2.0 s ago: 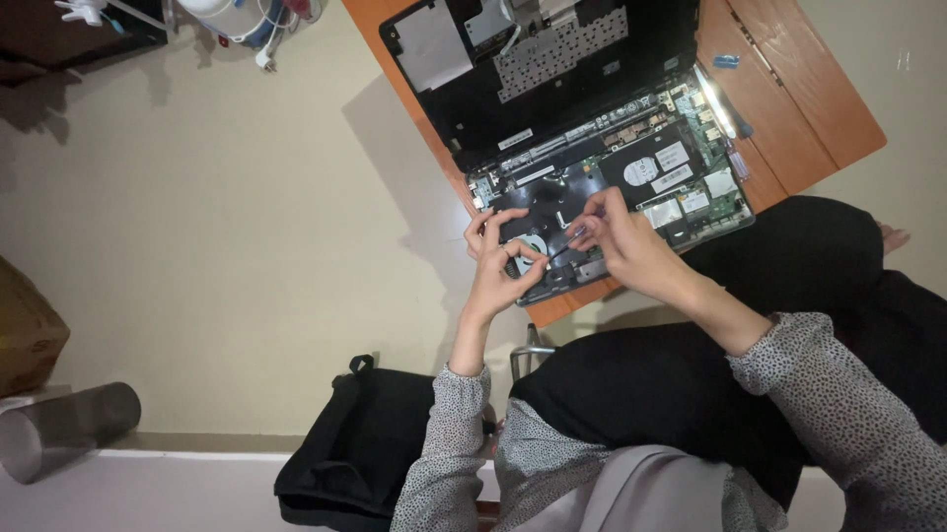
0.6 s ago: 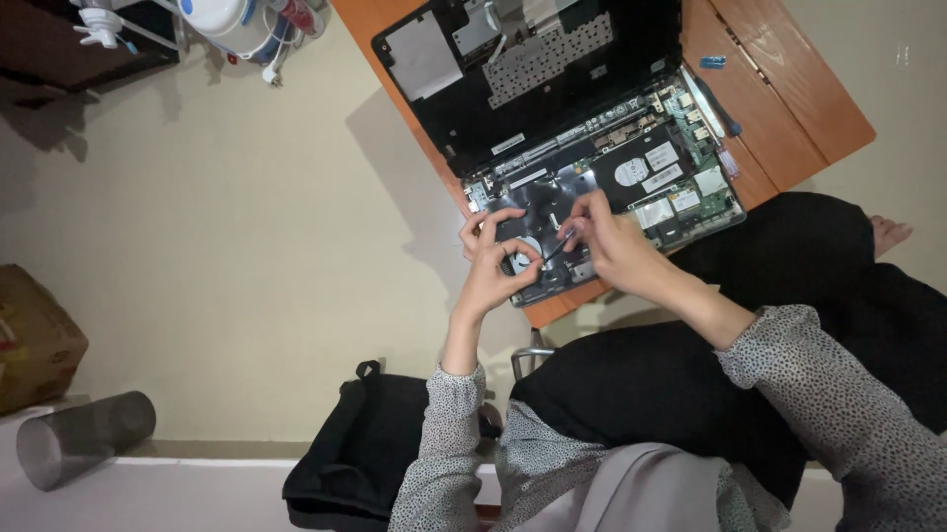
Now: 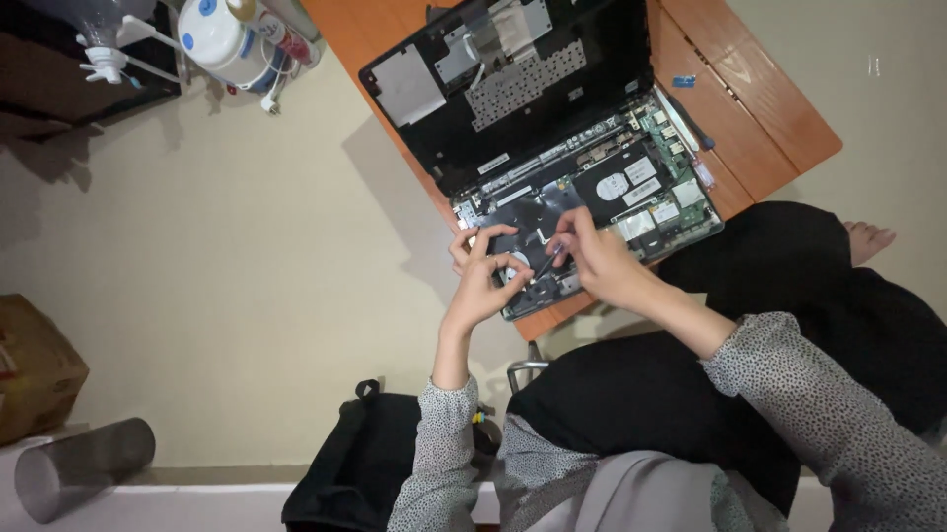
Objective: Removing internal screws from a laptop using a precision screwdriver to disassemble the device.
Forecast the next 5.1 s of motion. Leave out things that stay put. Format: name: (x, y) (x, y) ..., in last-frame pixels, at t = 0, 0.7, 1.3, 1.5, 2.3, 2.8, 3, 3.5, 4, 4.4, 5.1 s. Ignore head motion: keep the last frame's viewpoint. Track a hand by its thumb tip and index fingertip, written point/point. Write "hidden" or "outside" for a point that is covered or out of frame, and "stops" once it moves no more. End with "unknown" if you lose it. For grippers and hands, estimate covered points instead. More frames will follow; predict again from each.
purple-handled precision screwdriver: (556, 254) (557, 242) (555, 246) (555, 246) (560, 243) (552, 258) (550, 258) (549, 275) (550, 277) (553, 277) (561, 260)
right hand: (565, 236)/(560, 231) (555, 249)/(557, 228) (555, 248)/(557, 239) (552, 250)/(554, 242) (558, 245)/(560, 238) (551, 270)/(555, 250) (548, 269)/(555, 256) (551, 288)/(554, 269) (555, 289)/(557, 271) (560, 284)/(562, 270) (559, 262)/(565, 253)

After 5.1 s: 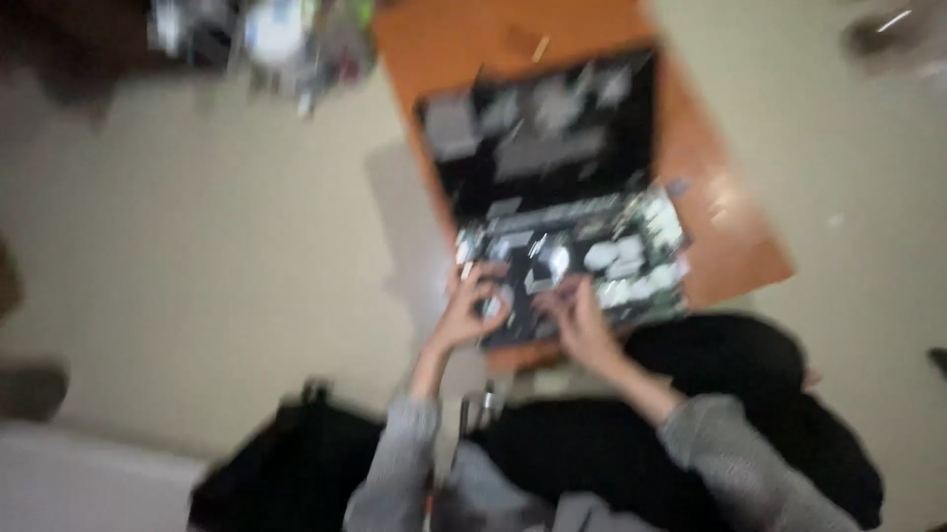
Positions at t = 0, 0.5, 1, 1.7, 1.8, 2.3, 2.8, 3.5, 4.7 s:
left hand: (512, 314)/(500, 306) (514, 318)/(509, 313) (511, 314)/(506, 312) (511, 313)/(506, 309) (512, 314)/(506, 310) (515, 317)/(509, 311) (505, 316)/(503, 312) (525, 351)/(507, 321) (523, 354)/(507, 323)

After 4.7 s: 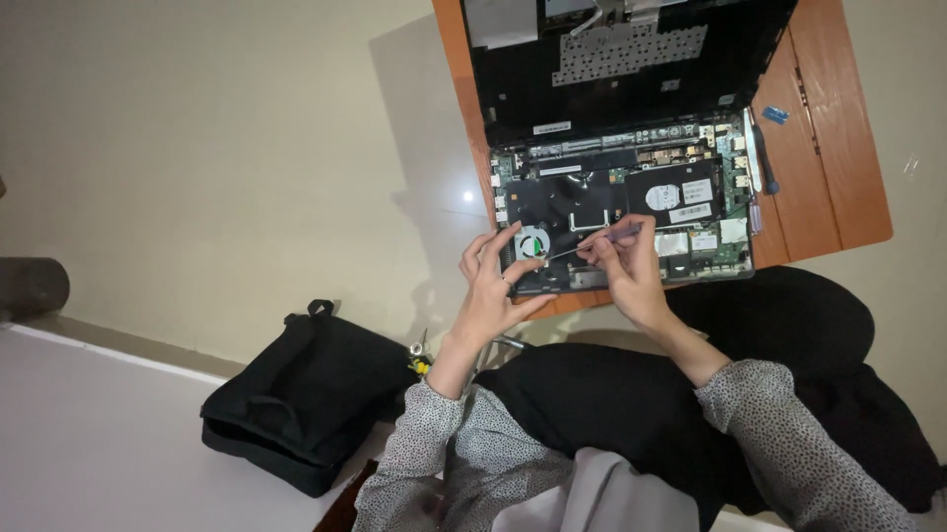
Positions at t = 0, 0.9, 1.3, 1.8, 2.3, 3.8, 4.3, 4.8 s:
left hand: (557, 294)/(542, 260) (560, 295)/(542, 258) (561, 295)/(543, 259) (555, 284)/(541, 255) (536, 263)/(532, 241) (533, 272)/(508, 236) (536, 262)/(509, 235) (523, 265)/(532, 258)
right hand: (603, 235)/(614, 229) (602, 240)/(613, 233) (605, 242)/(616, 236) (605, 241)/(616, 235) (592, 246)/(604, 237) stops

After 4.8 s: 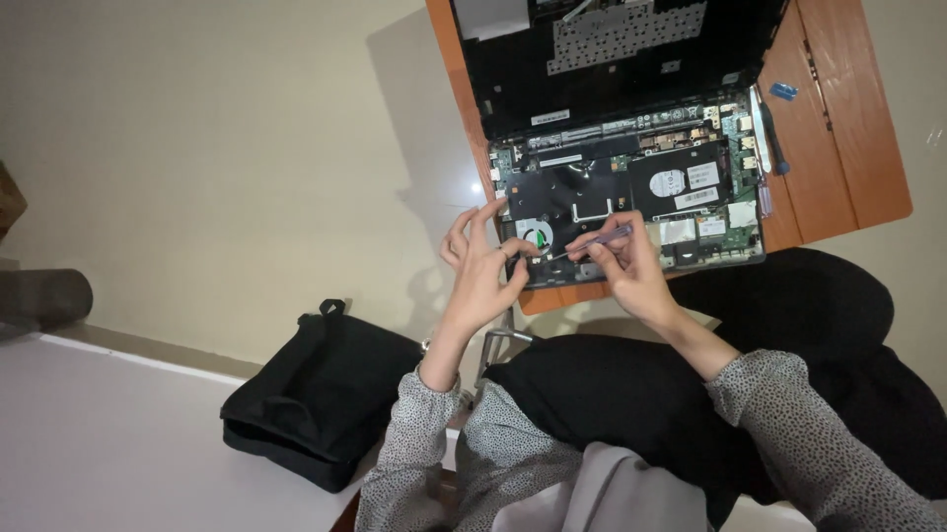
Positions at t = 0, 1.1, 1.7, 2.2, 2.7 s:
purple-handled precision screwdriver: (592, 242) (585, 243) (583, 249) (591, 235) (569, 278)
left hand: (524, 261)/(533, 254) (536, 274)/(535, 255) (538, 279)/(533, 259) (551, 271)/(551, 247) (549, 286)/(551, 270)
right hand: (593, 243)/(604, 231) (588, 246)/(596, 235) (586, 253)/(593, 243) (588, 248)/(593, 231) (565, 294)/(558, 263)

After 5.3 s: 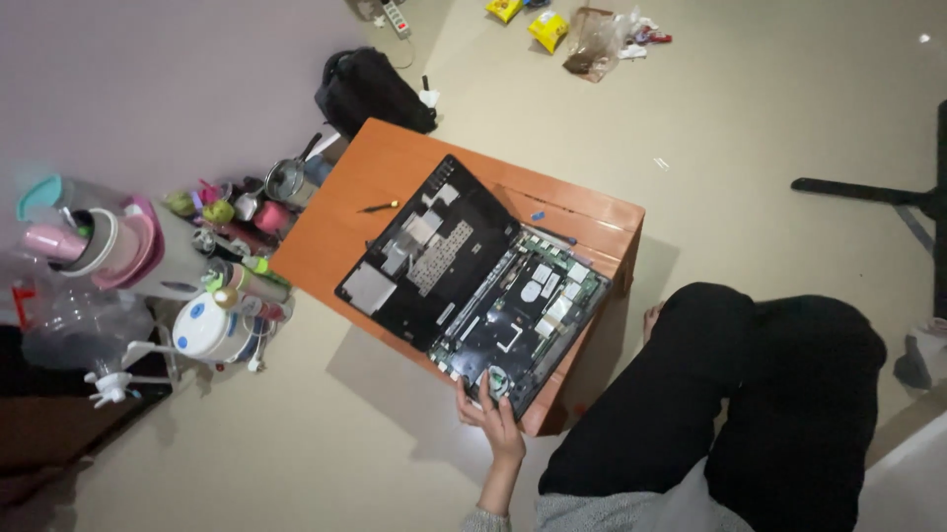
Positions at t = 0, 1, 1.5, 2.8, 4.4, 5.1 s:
purple-handled precision screwdriver: hidden (836, 262) (669, 264) (541, 241) (549, 262) hidden
left hand: (503, 400)/(487, 374) (498, 404)/(459, 389) (498, 401)/(459, 386) (489, 401)/(454, 384) (482, 408)/(450, 392) unknown
right hand: (906, 232)/(919, 216) (898, 280)/(863, 262) (674, 279)/(655, 258) (541, 237)/(537, 230) (565, 263)/(551, 254) (580, 199)/(587, 196)

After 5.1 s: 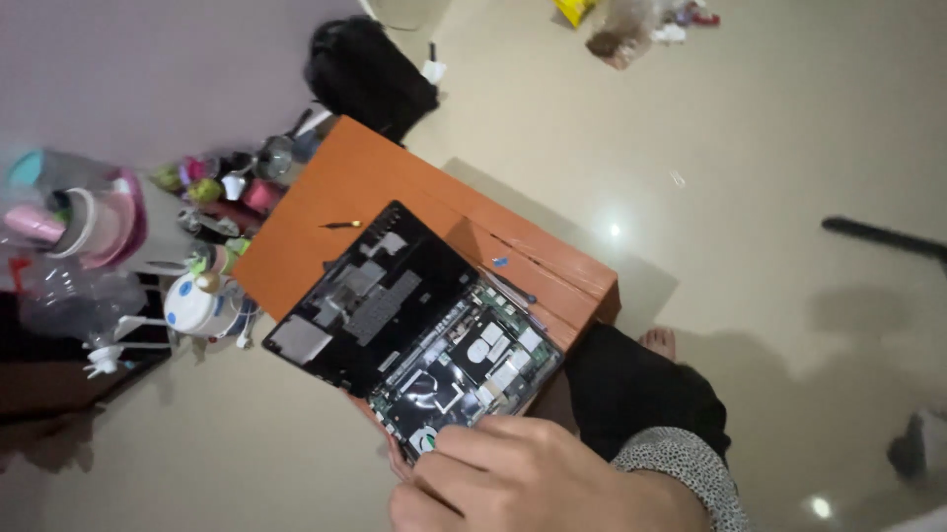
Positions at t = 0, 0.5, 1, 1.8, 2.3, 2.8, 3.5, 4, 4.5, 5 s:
purple-handled precision screwdriver: hidden hidden hidden (429, 341) (447, 367) (461, 393) (482, 356) (470, 374) (527, 254) (528, 353)

